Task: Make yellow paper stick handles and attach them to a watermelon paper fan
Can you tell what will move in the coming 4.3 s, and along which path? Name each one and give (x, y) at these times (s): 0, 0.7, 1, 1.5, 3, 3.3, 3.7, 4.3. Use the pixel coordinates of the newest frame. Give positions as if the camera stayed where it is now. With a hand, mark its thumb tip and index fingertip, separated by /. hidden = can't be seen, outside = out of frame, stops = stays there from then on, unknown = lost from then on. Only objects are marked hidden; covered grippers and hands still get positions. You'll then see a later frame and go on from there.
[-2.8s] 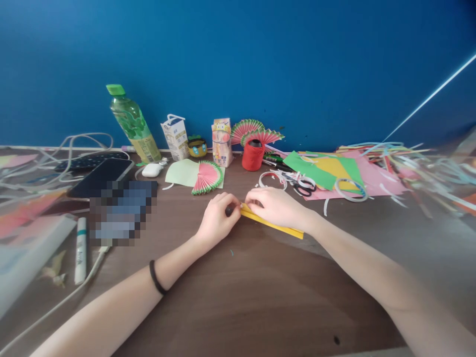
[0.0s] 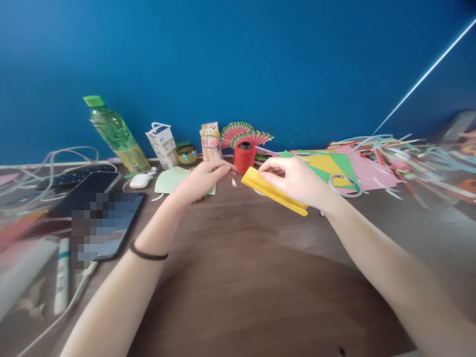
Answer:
folded yellow paper stick: (274, 192) (249, 212) (248, 211) (245, 204) (242, 209) (238, 212) (242, 209) (241, 208)
left hand: (230, 168)/(237, 173) (225, 208)/(222, 212) (223, 208)/(225, 199) (226, 205)/(231, 205) (231, 212)/(233, 216) stops
right hand: (262, 175)/(259, 180) (256, 209)/(253, 209) (262, 207)/(258, 210) (255, 198)/(248, 198) (243, 218)/(249, 211) (241, 215)/(243, 212) (257, 183)/(261, 192) (253, 206)/(243, 212)

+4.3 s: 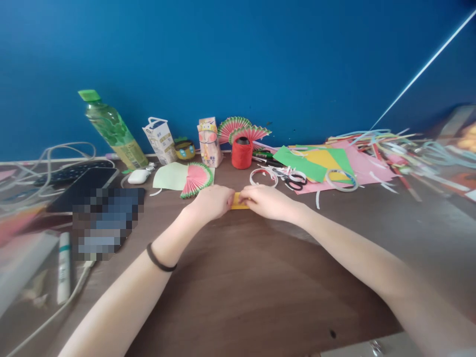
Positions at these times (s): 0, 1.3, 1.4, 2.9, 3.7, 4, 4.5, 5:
left hand: (228, 205)/(231, 208) (224, 214)/(226, 215) (224, 214)/(226, 216) (225, 216)/(225, 213) (224, 211)/(225, 212) (224, 211)/(225, 211) (226, 211)/(226, 212) (220, 207)/(225, 210)
right hand: (249, 200)/(240, 206) (248, 216)/(249, 216) (248, 216)/(249, 216) (248, 213)/(248, 213) (247, 210)/(247, 211) (247, 209)/(246, 212) (247, 209)/(246, 212) (247, 204)/(244, 208)

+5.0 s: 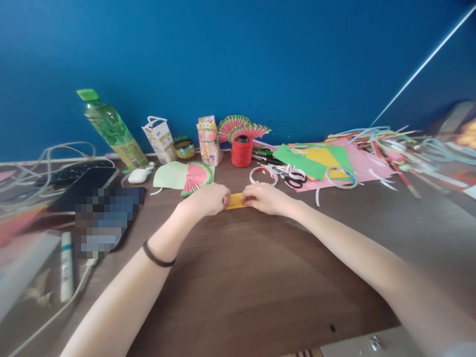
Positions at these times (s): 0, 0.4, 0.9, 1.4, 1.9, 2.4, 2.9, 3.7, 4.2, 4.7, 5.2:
left hand: (220, 206)/(225, 208) (216, 206)/(225, 207) (225, 210)/(224, 209) (219, 204)/(223, 207) (220, 204)/(222, 205) (218, 207)/(222, 209) (217, 202)/(221, 204) (215, 204)/(221, 206) (214, 199)/(221, 204) (214, 200)/(224, 200) (233, 199)/(233, 201)
right hand: (246, 202)/(243, 206) (246, 202)/(244, 204) (255, 204)/(248, 204) (254, 198)/(248, 202) (254, 199)/(250, 203) (253, 205)/(250, 206) (250, 200)/(251, 201) (252, 200)/(251, 204) (253, 195)/(253, 201) (252, 199)/(254, 200) (248, 192)/(251, 196)

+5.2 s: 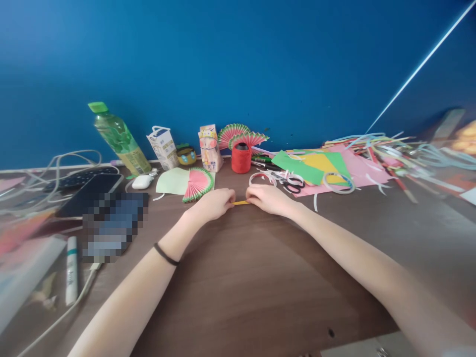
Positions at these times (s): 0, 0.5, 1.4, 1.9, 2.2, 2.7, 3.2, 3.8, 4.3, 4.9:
folded yellow paper stick: (240, 202) (246, 190) (247, 193) (250, 189) (246, 188) (239, 188) (183, 175) (180, 186) stops
left hand: (233, 204)/(233, 206) (251, 197)/(245, 196) (250, 199)/(247, 200) (245, 204)/(244, 207) (238, 203)/(240, 203) (235, 194)/(234, 200) (183, 184)/(182, 185) (180, 194)/(179, 195) (185, 194)/(179, 190) (183, 184)/(181, 186)
right hand: (248, 198)/(251, 201) (240, 189)/(245, 188) (258, 164)/(253, 180) (261, 162)/(258, 176) (258, 166)/(259, 177) (253, 170)/(252, 180) (272, 162)/(268, 164) (321, 167)/(316, 162) (323, 174)/(332, 166) (340, 156)/(339, 157)

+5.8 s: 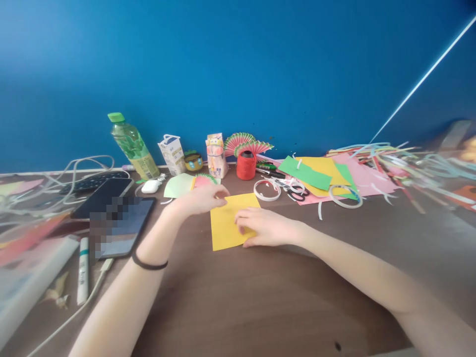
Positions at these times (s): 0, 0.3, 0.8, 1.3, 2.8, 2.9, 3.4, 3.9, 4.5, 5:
yellow square paper sheet: (236, 220) (245, 215) (251, 221) (241, 217) (243, 223) (243, 222) (242, 214) stops
left hand: (225, 203)/(228, 197) (243, 214)/(241, 198) (252, 226)/(248, 205) (243, 248)/(243, 240) (200, 205)/(183, 194) (199, 204)/(181, 193) (238, 240)/(235, 243) (242, 237)/(238, 232) (241, 229)/(236, 232) (239, 227)/(236, 235)
right hand: (245, 247)/(244, 238) (253, 205)/(245, 200) (264, 203)/(257, 200) (247, 253)/(246, 242) (247, 252)/(242, 239) (248, 248)/(242, 239) (246, 235)/(241, 227) (246, 234)/(242, 230) (251, 227)/(256, 228) (253, 224)/(261, 226)

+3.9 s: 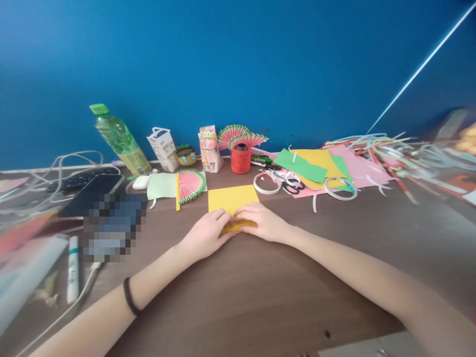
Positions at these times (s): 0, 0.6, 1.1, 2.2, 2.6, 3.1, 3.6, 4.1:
left hand: (235, 232)/(231, 227) (233, 225)/(229, 228) (231, 223)/(229, 230) (232, 226)/(229, 232) (232, 226)/(229, 233) (227, 226)/(220, 232) (223, 229)/(214, 234) (212, 231)/(202, 235)
right hand: (238, 229)/(234, 225) (243, 222)/(248, 223) (245, 219)/(254, 221) (246, 225)/(255, 225) (246, 226)/(254, 225) (247, 225)/(250, 223) stops

